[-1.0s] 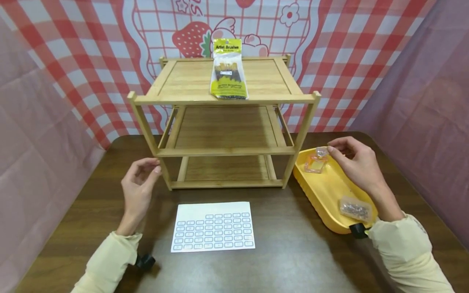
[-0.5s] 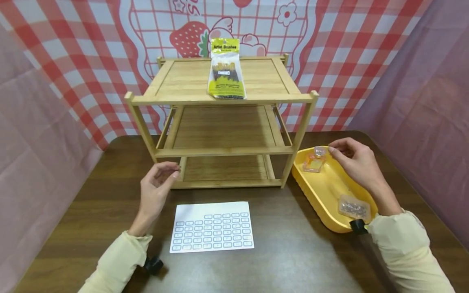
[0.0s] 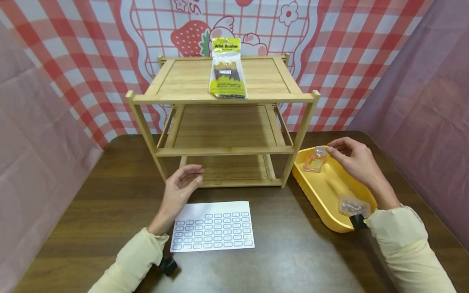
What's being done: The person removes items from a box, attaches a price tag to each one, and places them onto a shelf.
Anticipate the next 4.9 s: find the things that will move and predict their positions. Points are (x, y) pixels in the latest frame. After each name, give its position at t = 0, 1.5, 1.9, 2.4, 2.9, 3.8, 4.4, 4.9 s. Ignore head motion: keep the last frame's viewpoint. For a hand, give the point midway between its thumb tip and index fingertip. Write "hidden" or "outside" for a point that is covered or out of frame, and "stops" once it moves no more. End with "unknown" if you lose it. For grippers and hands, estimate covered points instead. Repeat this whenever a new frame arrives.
left hand: (206, 173) (247, 180) (259, 183) (271, 186) (283, 187) (301, 189) (310, 189) (313, 188)
right hand: (331, 148) (328, 155) (327, 155) (325, 155) (326, 155) (325, 158) stops

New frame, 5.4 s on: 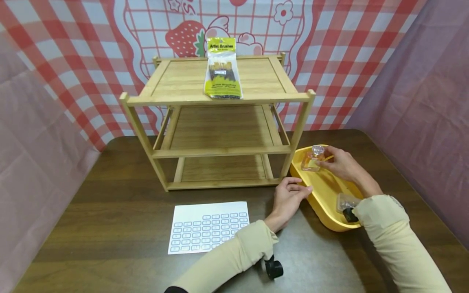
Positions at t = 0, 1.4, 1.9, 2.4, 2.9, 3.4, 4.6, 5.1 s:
small glass perfume bottle: (313, 160) (313, 161) (314, 161) (318, 156) (320, 153) (322, 157) (303, 174) (294, 177)
left hand: (311, 184) (311, 184) (311, 184) (312, 184) (311, 184) (312, 185) (305, 195) (285, 195)
right hand: (322, 158) (322, 159) (324, 160) (329, 156) (332, 153) (335, 157) (316, 175) (305, 177)

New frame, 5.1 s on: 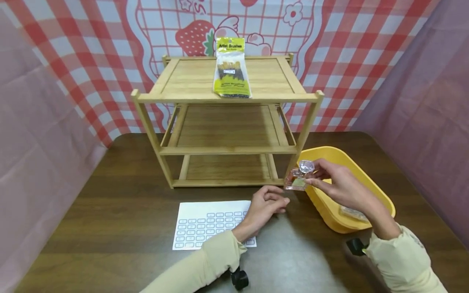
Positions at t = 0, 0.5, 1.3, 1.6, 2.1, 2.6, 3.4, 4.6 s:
small glass perfume bottle: (299, 177) (292, 182) (284, 189) (283, 190) (279, 192) stops
left hand: (289, 196) (264, 192) (233, 187) (218, 185) (201, 189) (197, 191) (195, 192) (189, 199)
right hand: (310, 178) (302, 182) (294, 188) (292, 188) (289, 190) (288, 189) (285, 191) (282, 194)

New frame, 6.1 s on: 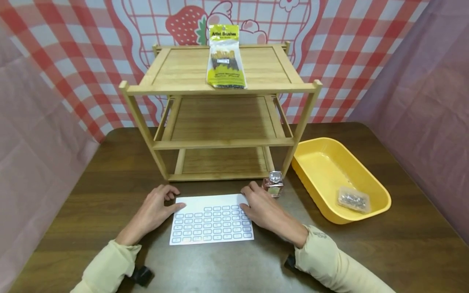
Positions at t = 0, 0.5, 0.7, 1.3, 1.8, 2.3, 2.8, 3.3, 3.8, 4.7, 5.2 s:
white sheet of price labels: (212, 219) (211, 219) (211, 220) (209, 220) (210, 216) (211, 212) stops
small blue-bordered price sticker: (207, 209) (207, 210) (207, 210) (206, 210) (206, 206) (207, 202) (207, 201) (208, 199) (205, 200) (206, 200) (211, 202)
left hand: (187, 199) (187, 201) (186, 201) (185, 200) (185, 196) (184, 192) (184, 190) (184, 190) (195, 199) (200, 196) (205, 199)
right hand: (246, 199) (245, 199) (245, 200) (244, 199) (244, 193) (246, 189) (247, 188) (248, 188) (248, 185) (235, 194) (222, 204)

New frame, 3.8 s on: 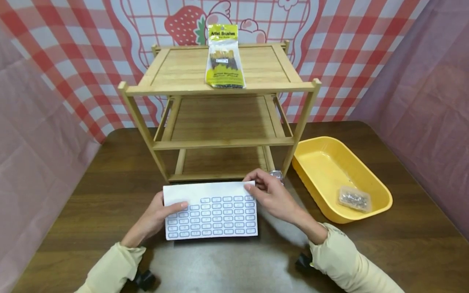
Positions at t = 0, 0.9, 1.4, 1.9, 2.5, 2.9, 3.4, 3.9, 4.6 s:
small blue-bordered price sticker: (205, 200) (206, 200) (210, 202) (213, 203) (215, 206) (215, 206) (215, 207) (214, 207) (222, 197)
left hand: (195, 199) (200, 196) (205, 198) (207, 200) (208, 201) (209, 201) (207, 203) (207, 203) (198, 202)
right hand: (248, 185) (235, 193) (222, 204) (222, 205) (223, 206) (225, 205) (225, 207) (223, 208) (232, 199)

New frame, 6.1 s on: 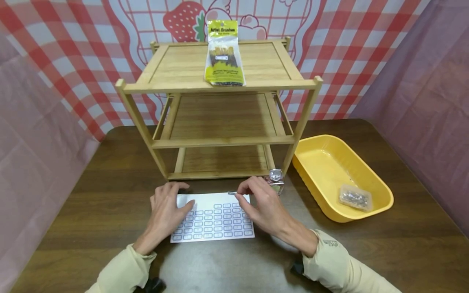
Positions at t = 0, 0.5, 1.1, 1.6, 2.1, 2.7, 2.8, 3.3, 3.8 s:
small blue-bordered price sticker: (232, 193) (231, 195) (229, 198) (233, 198) (244, 198) (257, 193) (258, 193) (267, 191) (271, 188)
left hand: (196, 194) (212, 189) (230, 196) (232, 197) (243, 197) (257, 193) (258, 191) (267, 188) (271, 186)
right hand: (243, 195) (241, 196) (240, 197) (243, 198) (254, 197) (268, 192) (270, 192) (279, 190) (282, 188)

